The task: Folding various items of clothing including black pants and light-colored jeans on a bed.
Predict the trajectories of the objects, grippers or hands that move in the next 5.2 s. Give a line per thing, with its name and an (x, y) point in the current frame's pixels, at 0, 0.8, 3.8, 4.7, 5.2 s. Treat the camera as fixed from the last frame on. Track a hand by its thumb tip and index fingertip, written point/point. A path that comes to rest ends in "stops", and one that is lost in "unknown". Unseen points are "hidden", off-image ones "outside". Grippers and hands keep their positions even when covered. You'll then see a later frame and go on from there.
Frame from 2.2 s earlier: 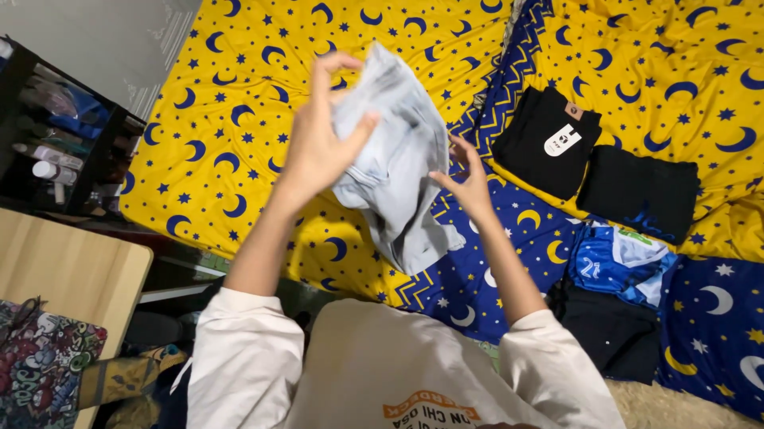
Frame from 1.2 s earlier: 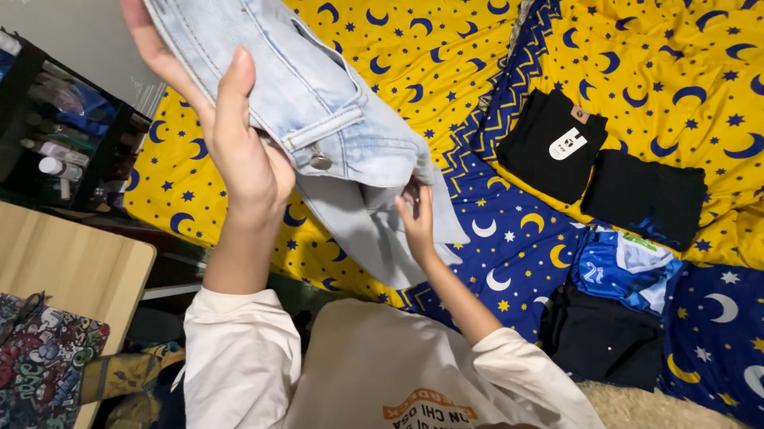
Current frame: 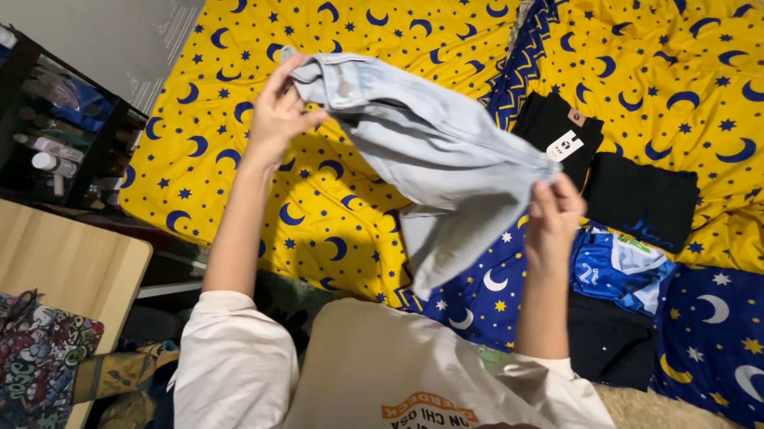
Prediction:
light blue jeans: (439, 161) (407, 151) (463, 131) (424, 246) (414, 245)
left hand: (322, 113)/(299, 56) (317, 23)/outside unknown
right hand: (538, 183)/(536, 179) (481, 218)/(492, 207) (600, 180)/(604, 169) (421, 336)/(422, 325) (442, 318)/(450, 310)

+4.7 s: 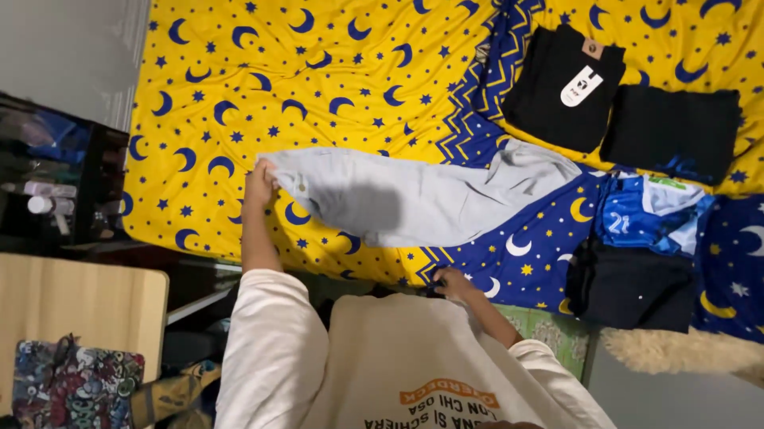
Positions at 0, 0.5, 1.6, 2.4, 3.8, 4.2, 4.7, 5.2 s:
light blue jeans: (424, 200) (415, 199) (388, 174) (385, 156) (400, 148) (418, 150) (397, 169) (384, 183)
left hand: (270, 164)/(276, 163) (284, 181)/(268, 174) (471, 171)/(481, 164) (503, 140)/(510, 138) (498, 170)/(487, 161) (501, 248)/(503, 245) (414, 193)/(415, 195) (361, 202)/(359, 212)
right hand: (435, 288)/(434, 277) (455, 265)/(463, 256) (467, 204)/(469, 202) (487, 179)/(475, 173) (547, 115)/(539, 116) (551, 139)/(548, 134) (536, 223)/(533, 222) (529, 234)/(540, 233)

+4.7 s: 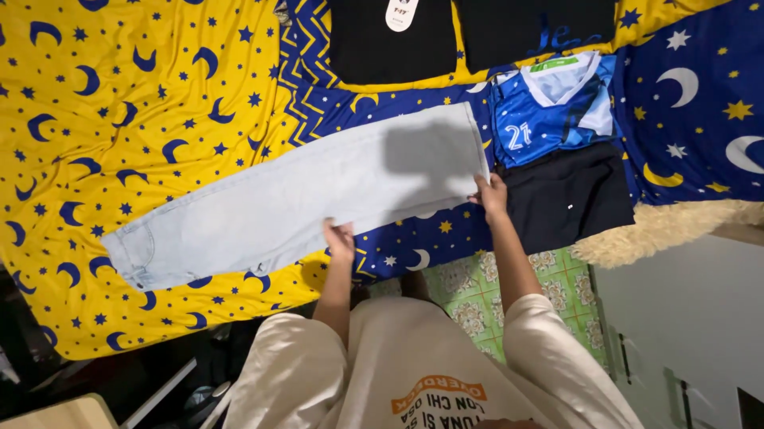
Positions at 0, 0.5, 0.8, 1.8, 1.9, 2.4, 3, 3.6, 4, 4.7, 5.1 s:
light blue jeans: (304, 197) (303, 212) (319, 216) (338, 210) (340, 207) (311, 217) (282, 162) (310, 189) (320, 187) (262, 223) (256, 227)
left hand: (334, 212)/(337, 213) (288, 246)/(297, 249) (265, 259)/(276, 253) (218, 268)/(216, 275) (212, 264)/(210, 271) (158, 251)/(128, 268) (115, 243)/(90, 264) (185, 258)/(149, 284) (381, 227)/(368, 206) (320, 207)/(302, 199) (294, 214)/(277, 194)
right hand: (477, 175)/(476, 174) (476, 188)/(489, 180) (498, 183)/(506, 190) (549, 158)/(542, 168) (547, 159)/(541, 172) (580, 103)/(572, 102) (562, 78)/(554, 73) (535, 147)/(530, 150) (478, 130)/(479, 124) (348, 244)/(331, 223) (349, 226)/(347, 197)

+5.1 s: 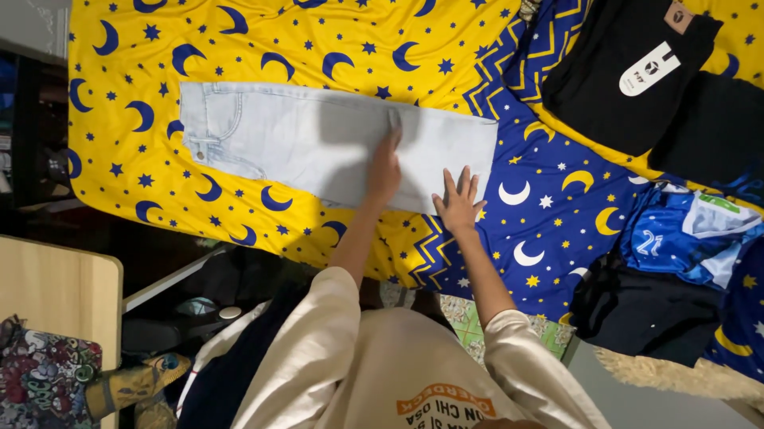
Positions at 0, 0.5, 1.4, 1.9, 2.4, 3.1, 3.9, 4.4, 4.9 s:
light blue jeans: (344, 145) (346, 143) (384, 153) (350, 140) (345, 140) (340, 139) (335, 139) (341, 146) (343, 149)
left hand: (393, 157)/(391, 128) (386, 166)/(387, 143) (428, 203)/(427, 177) (406, 183)/(407, 176) (376, 142)/(364, 130) (359, 134)/(350, 124) (361, 130)/(349, 120) (372, 168)/(343, 140) (364, 178)/(345, 153)
right hand: (431, 197)/(445, 169) (438, 195)/(460, 167) (509, 190)/(512, 170) (405, 168)/(426, 131) (353, 184)/(367, 149) (389, 195)/(415, 154) (386, 214)/(396, 176) (433, 129)/(445, 105) (443, 113)/(444, 119)

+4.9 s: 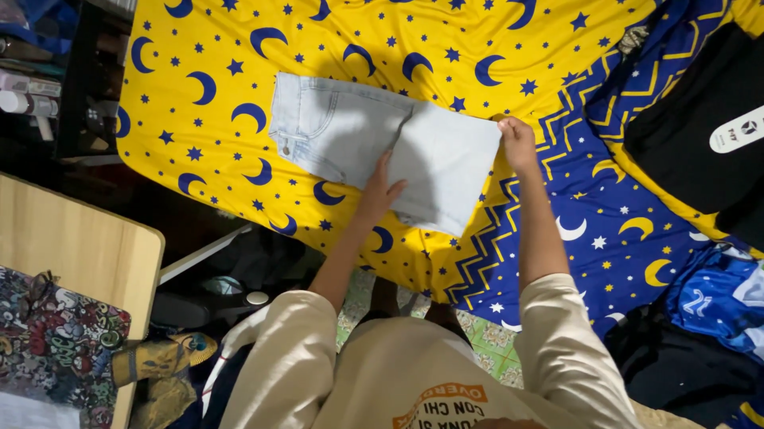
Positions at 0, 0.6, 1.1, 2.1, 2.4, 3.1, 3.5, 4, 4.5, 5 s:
light blue jeans: (388, 145) (387, 145) (399, 144) (440, 160) (441, 159) (509, 189) (489, 195) (492, 202) (474, 201) (472, 201)
left hand: (406, 180)/(390, 151) (309, 145)/(279, 157) (359, 157)/(338, 140) (397, 156)/(381, 133) (408, 161)/(398, 145) (413, 192)/(418, 188) (425, 180)/(412, 165) (445, 192)/(437, 187) (423, 202)/(415, 186) (431, 192)/(423, 185)
right hand: (498, 122)/(497, 128) (385, 185)/(396, 152) (398, 162)/(413, 121) (481, 176)/(479, 175) (467, 188)/(467, 182) (483, 234)/(491, 201) (464, 245)/(485, 223) (524, 225)/(522, 216) (499, 231)/(490, 227) (502, 215)/(491, 212)

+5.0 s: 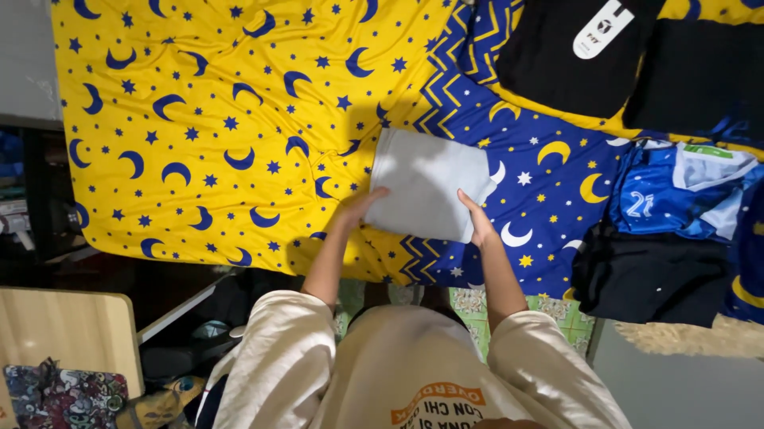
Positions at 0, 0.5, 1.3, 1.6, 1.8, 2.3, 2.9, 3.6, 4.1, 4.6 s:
light blue jeans: (430, 186) (469, 161) outside outside outside outside outside outside hidden hidden
left hand: (388, 190)/(385, 188) (422, 180)/(422, 166) (492, 1)/outside (494, 12)/outside (515, 43)/outside (488, 77)/(507, 54) (337, 250)/(328, 227) (281, 282)/(255, 274) outside outside
right hand: (460, 189)/(458, 194) (526, 164)/(503, 166) (581, 19)/(593, 5) (589, 17)/outside (545, 18)/outside (524, 59)/(551, 27) (423, 195)/(423, 166) (401, 211)/(399, 191) (350, 215)/(346, 212) (182, 371)/(167, 364)

